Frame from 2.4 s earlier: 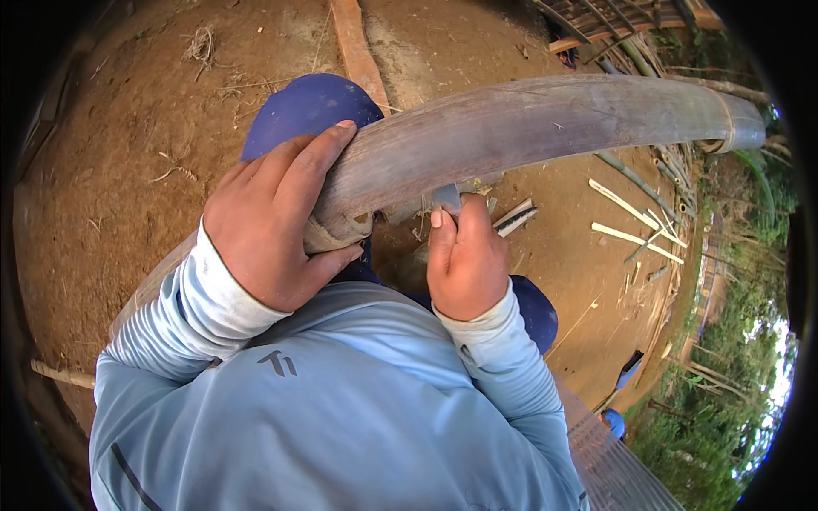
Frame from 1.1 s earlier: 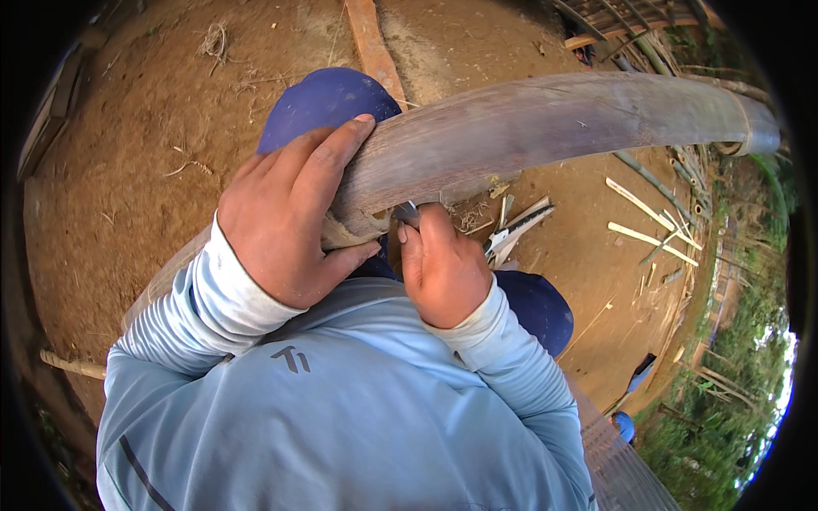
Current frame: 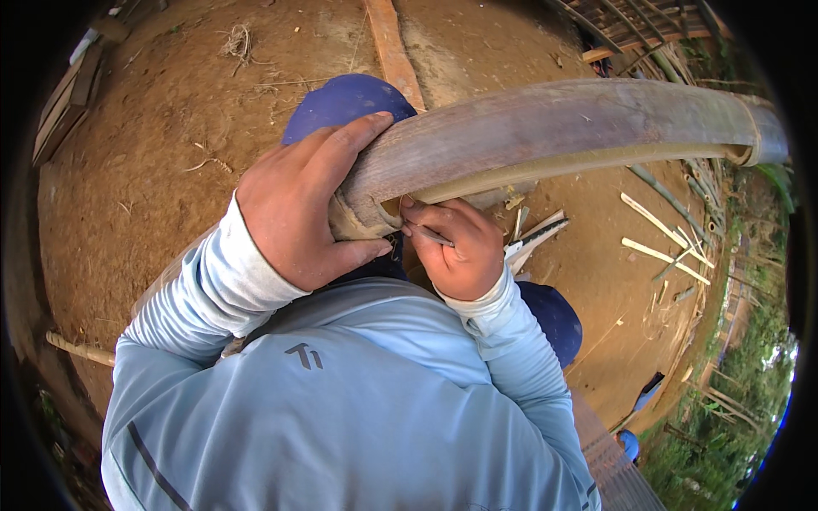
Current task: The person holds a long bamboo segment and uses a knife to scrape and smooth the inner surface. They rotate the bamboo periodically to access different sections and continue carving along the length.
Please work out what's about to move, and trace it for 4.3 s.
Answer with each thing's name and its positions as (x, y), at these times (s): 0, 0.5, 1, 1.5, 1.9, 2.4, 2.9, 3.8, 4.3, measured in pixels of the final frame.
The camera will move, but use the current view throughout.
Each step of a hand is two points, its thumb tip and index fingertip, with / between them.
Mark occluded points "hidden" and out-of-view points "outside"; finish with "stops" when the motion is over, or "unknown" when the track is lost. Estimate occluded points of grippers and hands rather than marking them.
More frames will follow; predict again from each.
long hollowed bamboo segment: (486, 143) (486, 141) (491, 144) (532, 134) (549, 135) (536, 139) (511, 134) (502, 133) (496, 130)
small carving knife: (437, 238) (438, 254) (493, 229) (614, 235) (696, 188) (681, 179) (561, 187) (555, 184) (525, 185)
left hand: (361, 244)/(376, 119) (364, 244)/(375, 119) (357, 250)/(371, 125) (345, 257)/(366, 130) (354, 259)/(365, 142) (345, 255)/(361, 138) (352, 255)/(365, 138) (348, 254)/(354, 133) (347, 252)/(352, 133)
right hand: (419, 233)/(405, 204) (421, 232)/(414, 214) (462, 227)/(471, 227) (620, 231)/(609, 227) (695, 183)/(681, 188) (667, 176)/(659, 182) (562, 198)/(567, 197) (557, 198)/(562, 194) (520, 197)/(527, 201)

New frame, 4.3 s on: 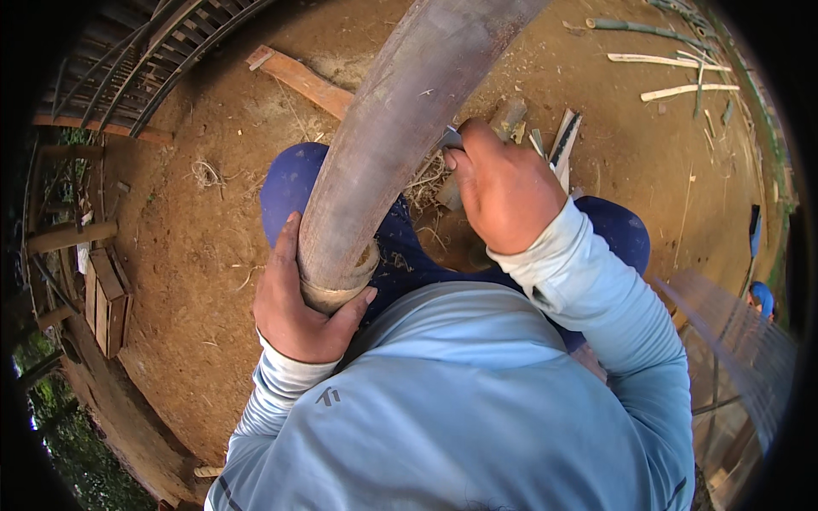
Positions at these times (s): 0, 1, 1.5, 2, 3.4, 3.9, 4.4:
long hollowed bamboo segment: (396, 115) (398, 118) (393, 121) (392, 123) (394, 126) (387, 132) (379, 135)
small carving knife: (454, 141) (461, 130) (402, 211) (444, 155) (401, 217) (399, 213) (446, 238)
right hand: (456, 155)/(469, 151) (457, 154)/(460, 152) (414, 222)/(426, 214) (446, 182)/(451, 179) (409, 233)/(417, 223) (409, 231)/(421, 222) (440, 269)/(426, 237)

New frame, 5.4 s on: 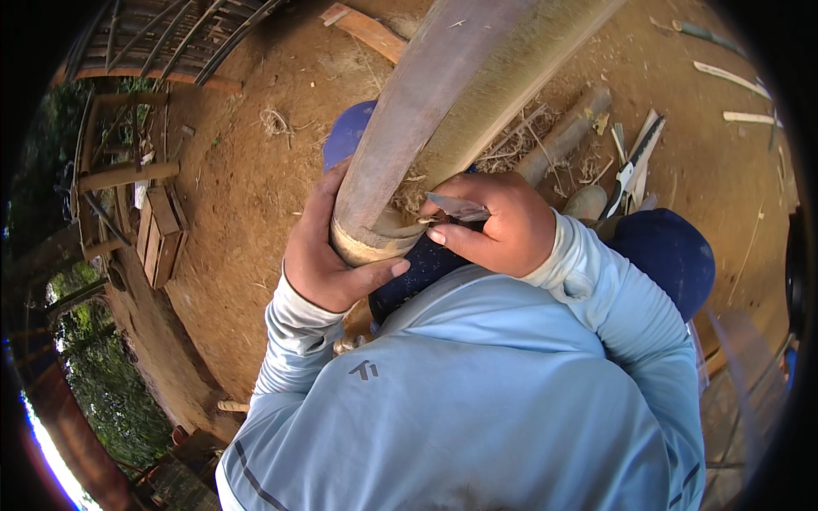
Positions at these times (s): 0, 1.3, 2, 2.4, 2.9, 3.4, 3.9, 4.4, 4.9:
long hollowed bamboo segment: (447, 96) (454, 97) (473, 111) (469, 108) (449, 105) (455, 87) (448, 68) (447, 40) (466, 38)
small carving knife: (463, 208) (508, 234) (462, 236) (452, 223) (508, 231) (481, 214) (655, 165) (670, 124) (648, 67)
left hand: (404, 267)/(359, 162) (412, 264)/(355, 167) (418, 270)/(355, 181) (413, 263)/(349, 176) (416, 266)/(357, 175) (410, 263)/(355, 172) (388, 261)/(349, 156) (389, 237)/(325, 127) (405, 236)/(333, 117)
right hand: (443, 227)/(425, 204) (510, 256)/(512, 216) (481, 247)/(483, 238) (465, 233)/(474, 231) (480, 254)/(487, 218) (446, 216)/(455, 211) (644, 178)/(651, 171) (646, 124)/(645, 113) (607, 79)/(610, 8)

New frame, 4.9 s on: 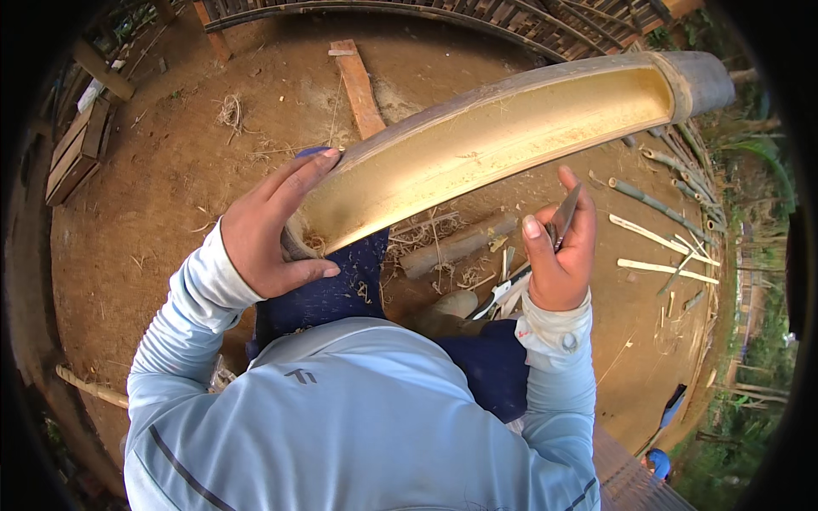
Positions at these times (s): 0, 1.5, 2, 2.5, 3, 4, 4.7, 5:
long hollowed bamboo segment: (454, 153) (444, 150) (432, 163) (442, 181) (436, 181) stops
small carving knife: (562, 220) (460, 242) (538, 201) (573, 199) (517, 207) (563, 180) (480, 219) (489, 218)
left hand: (328, 273)/(329, 153) (357, 279)/(376, 222) (291, 271)/(300, 171) (301, 284)/(302, 187) stops
right hand: (529, 219)/(560, 173) (450, 238)/(448, 186) (510, 217)/(533, 165) (574, 193)/(564, 198) (509, 212)/(508, 226) (544, 190)/(539, 210) (471, 226)/(481, 242) (490, 218)/(494, 235)

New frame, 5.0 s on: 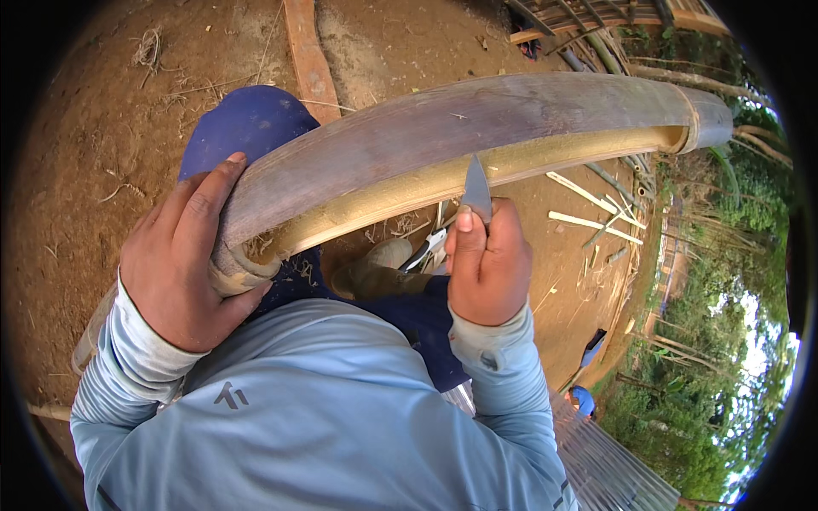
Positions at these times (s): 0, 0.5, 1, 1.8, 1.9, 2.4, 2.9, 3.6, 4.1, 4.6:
long hollowed bamboo segment: (415, 151) (412, 150) (413, 154) (411, 159) (413, 159) (408, 159) (406, 165) (398, 164) (402, 161) (406, 158)
small carving knife: (477, 201) (451, 208) (470, 197) (413, 219) (399, 228) (393, 221) (410, 221) (324, 250) (325, 250) (301, 261)
right hand: (481, 204)/(477, 219) (457, 212)/(459, 218) (460, 206)/(463, 216) (405, 230)/(415, 240) (408, 230)/(418, 239) (391, 236)/(400, 237) (373, 249)/(386, 251) (333, 264)/(347, 263) (320, 281)/(335, 271) (304, 284)/(319, 271)

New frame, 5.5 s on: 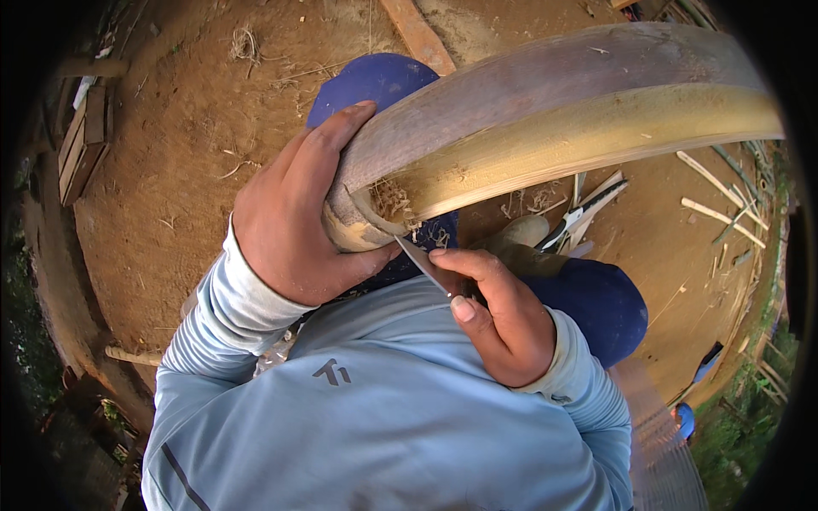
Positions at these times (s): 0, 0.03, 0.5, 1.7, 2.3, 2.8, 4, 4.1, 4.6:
long hollowed bamboo segment: (530, 115) (529, 115) (519, 114) (515, 110) (512, 97) (595, 68) (578, 29) (575, 26) (586, 31)
small carving knife: (435, 271) (435, 266) (422, 247) (429, 294) (591, 205) (668, 211) (730, 120) (739, 117) (728, 158)
left hand: (377, 243)/(363, 107) (379, 243)/(362, 107) (377, 237)/(353, 107) (377, 241)/(359, 106) (379, 239)/(358, 99) (391, 233)/(452, 141) (386, 209)/(401, 166) (381, 206)/(385, 168) (389, 209)/(401, 137)
right hand: (463, 301)/(448, 259) (461, 297)/(447, 254) (443, 277)/(436, 249) (440, 267)/(420, 251) (566, 208)/(565, 196) (626, 187)/(635, 168) unknown

